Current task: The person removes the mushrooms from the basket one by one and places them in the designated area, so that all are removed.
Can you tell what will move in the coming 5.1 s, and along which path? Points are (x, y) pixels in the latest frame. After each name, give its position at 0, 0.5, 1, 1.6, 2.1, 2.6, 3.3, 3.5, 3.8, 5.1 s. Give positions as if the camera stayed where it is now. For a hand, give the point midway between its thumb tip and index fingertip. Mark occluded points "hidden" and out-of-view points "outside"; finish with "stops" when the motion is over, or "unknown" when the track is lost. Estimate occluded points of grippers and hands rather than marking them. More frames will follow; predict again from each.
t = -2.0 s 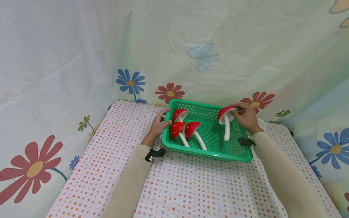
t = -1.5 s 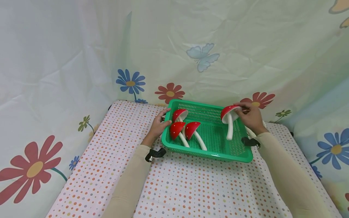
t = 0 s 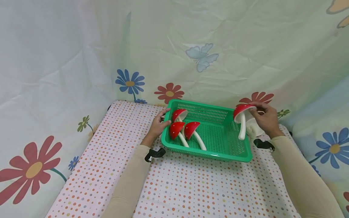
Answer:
red-capped toy mushroom: (243, 117) (251, 119) (256, 123) (255, 128) (255, 130) (253, 132) (251, 134) (251, 134) (250, 134) hidden
right hand: (257, 106) (267, 109) (273, 113) (272, 119) (270, 120) (268, 123) (265, 127) (263, 128) (261, 129) (253, 133)

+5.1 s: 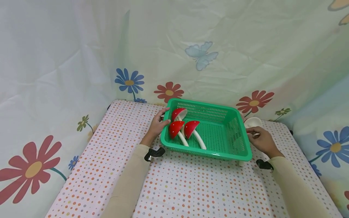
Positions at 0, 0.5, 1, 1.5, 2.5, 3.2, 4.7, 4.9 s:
right hand: (253, 132) (262, 128) (258, 116) (240, 106) (210, 102) (196, 107) (190, 111) (190, 111)

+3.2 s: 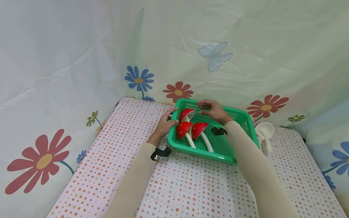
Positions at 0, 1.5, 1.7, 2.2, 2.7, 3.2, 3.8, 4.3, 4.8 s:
red-capped toy mushroom: (187, 116) (187, 116) (187, 117) (187, 116) (188, 116) (191, 116) (195, 114) (200, 111) (210, 110)
right hand: (205, 108) (198, 112) (199, 112) (199, 112) (200, 111) (204, 109) (208, 103) (213, 100) (224, 99)

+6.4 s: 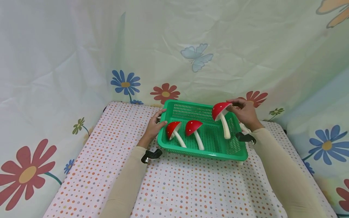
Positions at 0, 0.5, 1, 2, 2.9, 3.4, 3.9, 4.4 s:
red-capped toy mushroom: (222, 115) (231, 117) (243, 120) (256, 125) (258, 140) (255, 142) (254, 142) (251, 139)
right hand: (234, 104) (244, 105) (256, 109) (269, 115) (270, 132) (269, 136) (270, 142) (274, 141)

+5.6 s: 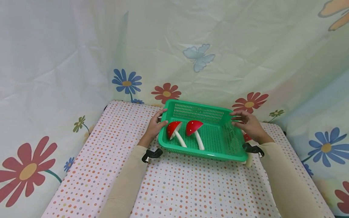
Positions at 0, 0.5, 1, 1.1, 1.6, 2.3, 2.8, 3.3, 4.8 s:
red-capped toy mushroom: (195, 131) (195, 131) (195, 131) (195, 131) (194, 131) (196, 131) (197, 130) (204, 127) (241, 122)
right hand: (238, 119) (219, 120) (208, 124) (207, 124) (203, 124) (203, 123) (204, 121) (212, 118) (253, 112)

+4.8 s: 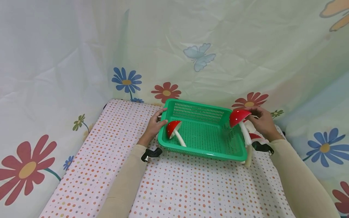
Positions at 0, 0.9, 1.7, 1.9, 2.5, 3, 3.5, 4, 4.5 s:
red-capped toy mushroom: (240, 122) (269, 128) (269, 134) (268, 135) (263, 138) (264, 138) (262, 134) stops
right hand: (252, 112) (283, 120) (285, 128) (283, 129) (273, 133) (274, 133) (272, 119) (244, 106) (224, 106)

